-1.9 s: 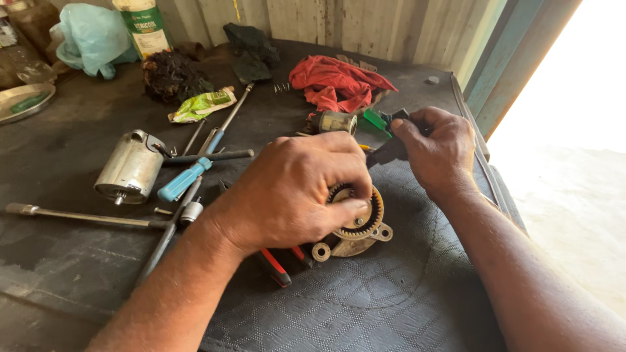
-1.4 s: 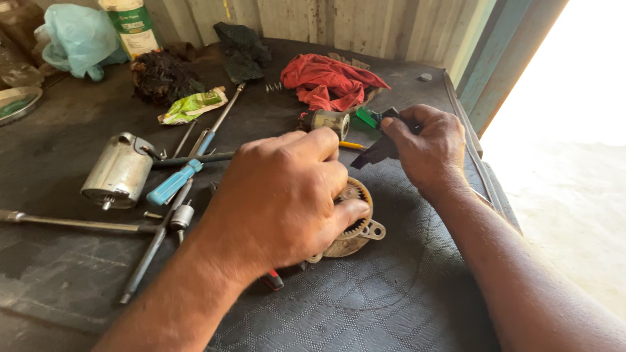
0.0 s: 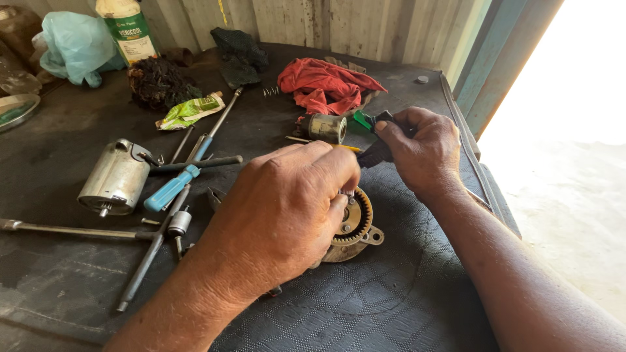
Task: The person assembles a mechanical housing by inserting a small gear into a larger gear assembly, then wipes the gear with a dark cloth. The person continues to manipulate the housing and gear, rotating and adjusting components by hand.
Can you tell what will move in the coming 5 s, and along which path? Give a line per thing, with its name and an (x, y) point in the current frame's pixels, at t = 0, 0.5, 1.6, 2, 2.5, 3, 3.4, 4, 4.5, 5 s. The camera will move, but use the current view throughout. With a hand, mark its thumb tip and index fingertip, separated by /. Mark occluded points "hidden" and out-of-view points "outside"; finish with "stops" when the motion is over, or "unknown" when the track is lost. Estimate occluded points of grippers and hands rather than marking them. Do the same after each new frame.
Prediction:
small metal gear: (346, 193) hidden (352, 202) (350, 199) (338, 194) (347, 197) (339, 195) (349, 197) (354, 200) (358, 206)
left hand: (350, 194)/(340, 186) (353, 210)/(372, 189) (349, 208)/(344, 185) (342, 204)/(350, 182) (329, 195)/(341, 181) (348, 211)/(331, 177) (340, 200)/(336, 179) (358, 211)/(333, 180) (347, 205)/(339, 179) (341, 187)/(330, 162)

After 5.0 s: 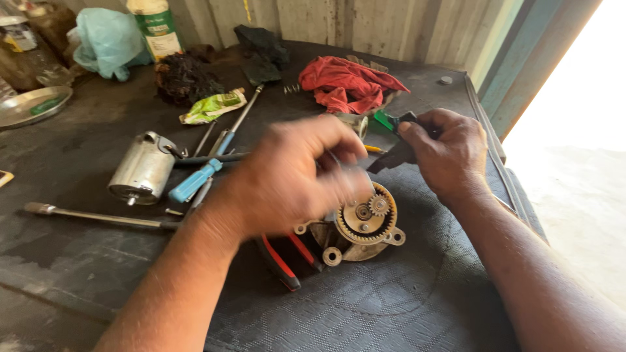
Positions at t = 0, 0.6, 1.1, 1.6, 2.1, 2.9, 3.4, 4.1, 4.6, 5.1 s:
dark wiping cloth: (397, 152) (402, 150) hidden hidden hidden hidden hidden hidden hidden (497, 206)
small metal solenoid cylinder: (354, 124) (354, 124) (354, 124) (396, 109) hidden hidden hidden (393, 131) stops
left hand: (362, 186)/(352, 160) (330, 182)/(331, 164) (314, 164)/(312, 156) (311, 169)/(313, 159) (315, 174)/(307, 163) (307, 171)/(306, 164) (316, 169)/(309, 158) (291, 108)/(285, 94) (202, 117)/(216, 153) (423, 273)/(408, 261)
right hand: (405, 127)/(414, 127) (393, 164)/(394, 148) (373, 138)/(380, 117) (390, 136)/(416, 112) (391, 114)/(395, 110) (331, 133)/(329, 122) (331, 132)/(341, 122) (446, 268)/(444, 245) (479, 202)/(479, 188) (516, 199)/(514, 175)

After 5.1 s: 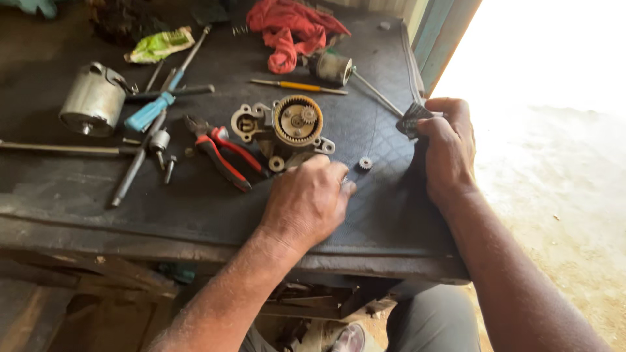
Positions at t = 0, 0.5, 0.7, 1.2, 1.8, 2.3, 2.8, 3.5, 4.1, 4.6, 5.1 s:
dark wiping cloth: (415, 132) (414, 146) (373, 185) (369, 188) (404, 180) (359, 210) (415, 173) (424, 172) (424, 175) (424, 176) (410, 173)
small metal gear: (343, 177) (344, 173) (346, 175) (349, 185) (337, 176) (335, 177) (333, 177) (337, 180) (343, 191) (345, 193) (266, 111)
left hand: (353, 183)/(343, 175) (324, 166)/(348, 167) (328, 168)/(344, 170) (337, 184)/(353, 182) (324, 177)/(339, 162) (336, 185)/(349, 195) (317, 171)/(338, 169) (321, 173)/(343, 173) (356, 206)/(347, 181) (358, 206)/(348, 182) (276, 120)/(265, 105)
right hand: (427, 124)/(428, 106) (426, 126)/(424, 115) (379, 170)/(376, 154) (379, 166)/(378, 158) (416, 159)/(418, 150) (347, 196)/(354, 176) (428, 150)/(427, 147) (439, 150)/(441, 151) (440, 150)/(442, 149) (441, 149)/(443, 147) (417, 152)/(415, 149)

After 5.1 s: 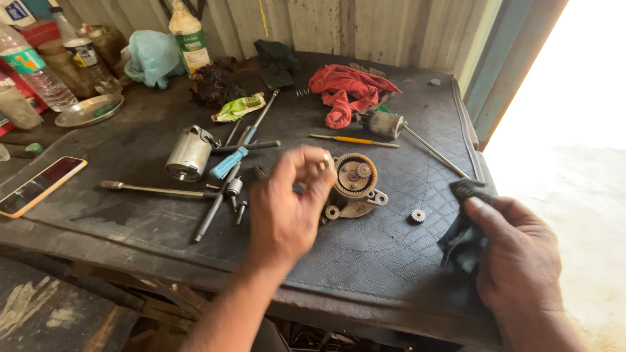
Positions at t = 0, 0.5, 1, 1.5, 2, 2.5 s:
dark wiping cloth: (466, 225) (464, 245) stops
small metal gear: (324, 164) (350, 174) stops
left hand: (333, 172)/(323, 159) (356, 182)/(344, 167) (356, 180)/(342, 164) (351, 177)/(345, 163) (348, 177)/(344, 161) (354, 174)/(347, 166)
right hand: (472, 204)/(470, 201) (468, 215)/(464, 215) (473, 219)/(469, 217) stops

